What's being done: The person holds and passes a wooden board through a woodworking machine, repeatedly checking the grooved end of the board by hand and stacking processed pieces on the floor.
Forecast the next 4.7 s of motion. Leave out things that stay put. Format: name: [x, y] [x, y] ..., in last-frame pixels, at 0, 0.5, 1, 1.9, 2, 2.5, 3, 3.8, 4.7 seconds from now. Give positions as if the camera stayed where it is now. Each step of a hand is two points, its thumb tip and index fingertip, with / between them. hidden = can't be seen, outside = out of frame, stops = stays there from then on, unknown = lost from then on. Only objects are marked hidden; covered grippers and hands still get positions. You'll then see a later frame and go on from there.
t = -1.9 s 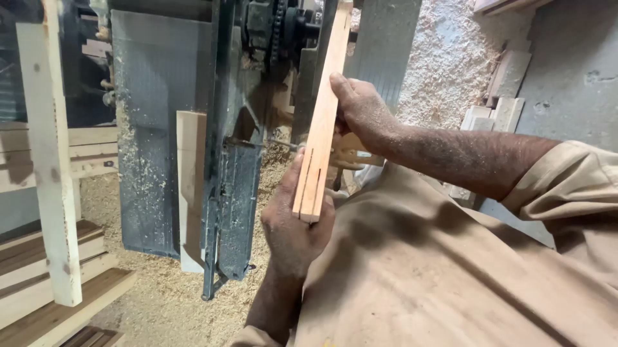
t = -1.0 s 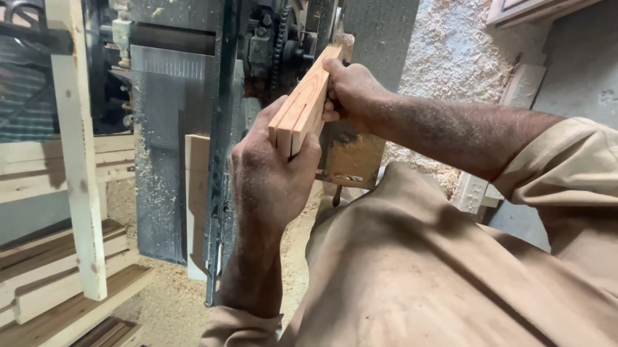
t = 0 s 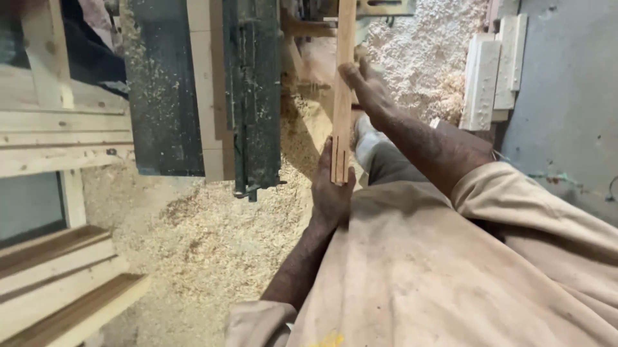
pinkish wooden board with slotted ends: [344, 82] [360, 132] [365, 239] outside outside outside outside outside hidden
left hand: [351, 168]/[328, 139] [340, 242]/[329, 182] [328, 295]/[359, 212] [426, 301]/[427, 293] [431, 299]/[430, 294] [467, 299]/[462, 281] [407, 323]/[403, 315] outside [353, 340]/[352, 329]
right hand: [349, 67]/[363, 55] [349, 177]/[373, 123] [315, 268]/[324, 245] outside outside/[463, 344] [478, 346]/outside outside outside outside

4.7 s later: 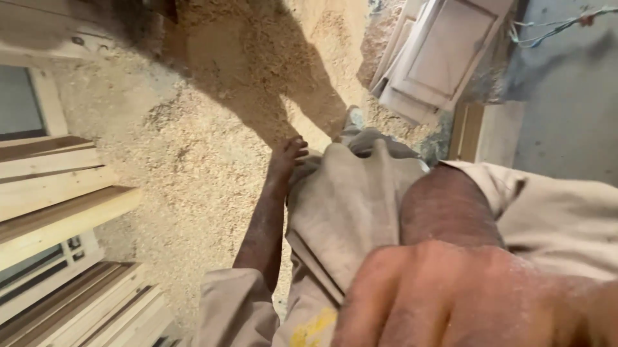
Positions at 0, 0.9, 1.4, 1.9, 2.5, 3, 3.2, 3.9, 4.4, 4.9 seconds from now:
left hand: [299, 141]/[302, 137] outside outside outside outside outside outside outside outside outside

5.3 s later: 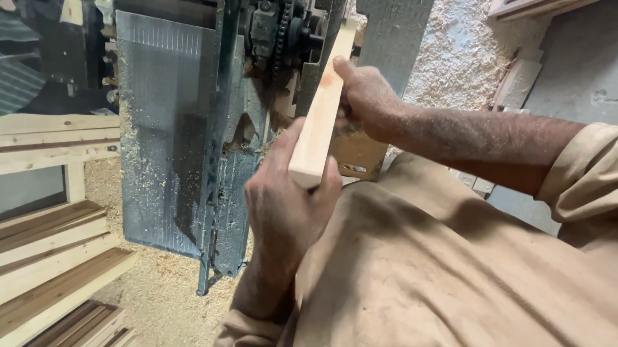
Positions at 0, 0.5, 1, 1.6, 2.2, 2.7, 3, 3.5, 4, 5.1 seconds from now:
pale wooden board with dark knot: [326, 101] [310, 144] [323, 194] [342, 208] [341, 209] [339, 210] [335, 205] [331, 198] [328, 155] [321, 162]
left hand: [331, 160]/[300, 117] [308, 214]/[283, 178] [318, 270]/[300, 246] [315, 271]/[315, 248] [343, 286]/[323, 248] [334, 272]/[315, 251] [329, 268]/[313, 247] [327, 275]/[307, 247] [327, 229]/[305, 191] [325, 223]/[303, 191]
right hand: [341, 61]/[327, 99] [324, 93]/[313, 124] [327, 180]/[334, 153] [356, 204]/[355, 183] [344, 197]/[346, 170] [343, 196]/[344, 166] [340, 187]/[345, 154] [343, 157]/[337, 151] [341, 107]/[330, 133] [339, 105]/[329, 127]

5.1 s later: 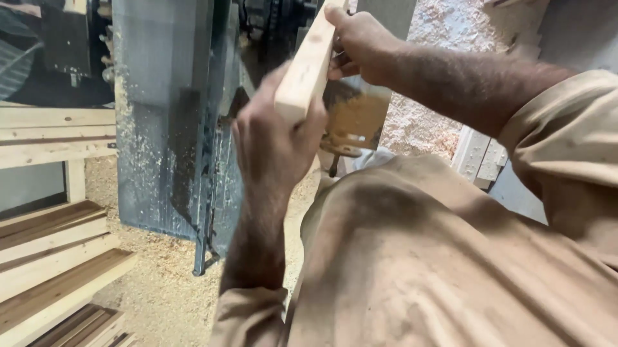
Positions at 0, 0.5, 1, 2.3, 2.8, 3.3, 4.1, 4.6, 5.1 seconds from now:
pale wooden board with dark knot: [311, 58] [325, 124] [342, 127] [331, 152] [329, 148] [325, 139] [314, 82] [310, 63] [307, 110]
left hand: [313, 94]/[289, 65] [322, 208]/[303, 184] [310, 233]/[286, 199] [325, 224]/[310, 203] [325, 217]/[310, 198] [323, 217]/[302, 192] [312, 144]/[282, 94] [311, 98]/[281, 47] [300, 184]/[271, 142]
right hand: [330, 8]/[321, 41] [328, 102]/[336, 87] [329, 171]/[348, 119] [338, 134]/[346, 104] [337, 124]/[344, 94] [333, 103]/[333, 86] [332, 38]/[322, 72] [328, 21]/[322, 53] [322, 61]/[313, 90]

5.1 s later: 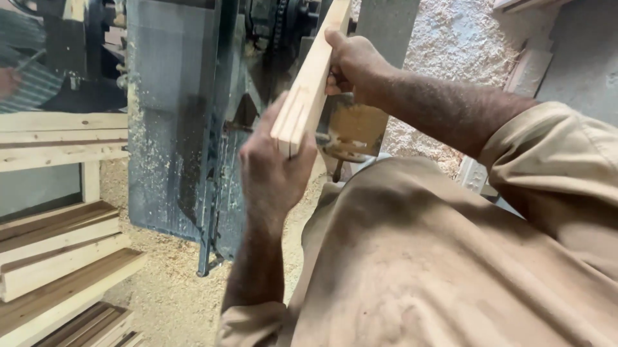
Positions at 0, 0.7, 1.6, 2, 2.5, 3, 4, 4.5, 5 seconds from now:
pale wooden board with dark knot: [314, 72] [332, 124] [342, 132] [344, 132] [339, 131] [335, 126] [335, 42] [329, 42] [335, 103]
left hand: [304, 133]/[279, 92] [326, 221]/[307, 197] [325, 219]/[324, 185] [337, 213]/[317, 189] [335, 212]/[317, 187] [329, 207]/[310, 179] [327, 91]/[307, 39] [326, 72]/[302, 26] [326, 179]/[310, 148]
right hand: [330, 32]/[320, 61] [345, 120]/[346, 113] [345, 126]/[352, 100] [348, 125]/[353, 100] [341, 119]/[352, 89] [342, 96]/[347, 75] [349, 17]/[333, 48] [349, 9]/[330, 42] [345, 74]/[343, 76]

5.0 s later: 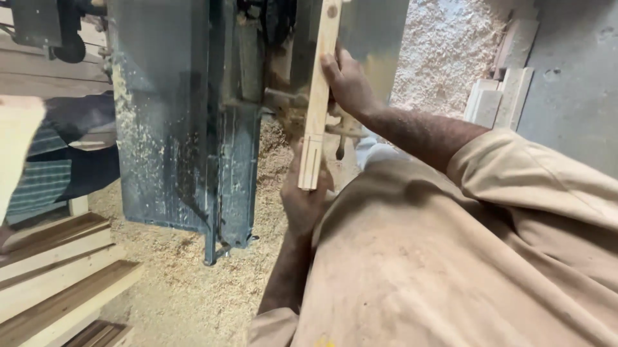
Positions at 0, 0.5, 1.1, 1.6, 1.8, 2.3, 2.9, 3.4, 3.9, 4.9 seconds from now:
pale wooden board with dark knot: [320, 87] [332, 152] [333, 209] [372, 298] [390, 316] [418, 332] outside outside outside outside
left hand: [321, 169]/[299, 140] [347, 232]/[324, 198] [186, 285]/[172, 239] [229, 336]/[230, 288] outside/[257, 295] outside/[341, 306] outside [479, 311]/[473, 304] [457, 291]/[455, 277] [370, 293]/[363, 284]
right hand: [326, 53]/[324, 57] [333, 139]/[335, 120] [329, 220]/[360, 186] [356, 311]/[400, 281] [370, 330]/[413, 300] outside/[435, 344] outside outside outside/[527, 340] [449, 340]/[456, 335]

